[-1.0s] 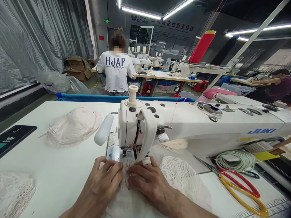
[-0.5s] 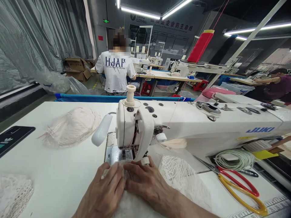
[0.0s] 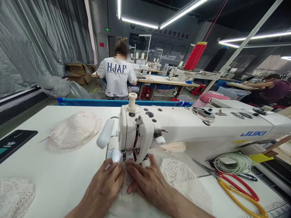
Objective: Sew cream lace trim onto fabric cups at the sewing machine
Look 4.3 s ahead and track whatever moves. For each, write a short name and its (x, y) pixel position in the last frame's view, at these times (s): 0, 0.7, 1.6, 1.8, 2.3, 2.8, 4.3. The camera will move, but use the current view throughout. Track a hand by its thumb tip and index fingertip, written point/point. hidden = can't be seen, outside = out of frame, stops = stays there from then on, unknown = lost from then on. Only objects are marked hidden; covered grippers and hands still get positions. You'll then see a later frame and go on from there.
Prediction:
cream lace fabric cup: (126, 191) (125, 185) (124, 179) (125, 178) (125, 179) stops
left hand: (120, 171)/(128, 172) (118, 174)/(127, 177) (119, 196)/(122, 202) (120, 195)/(122, 202) (119, 192)/(120, 200) (118, 199)/(121, 203) (120, 212)/(125, 208)
right hand: (126, 183)/(127, 168) (127, 191)/(129, 169) (130, 196)/(131, 198) (135, 194)/(129, 197) (131, 202)/(129, 200) (129, 207)/(131, 204) outside

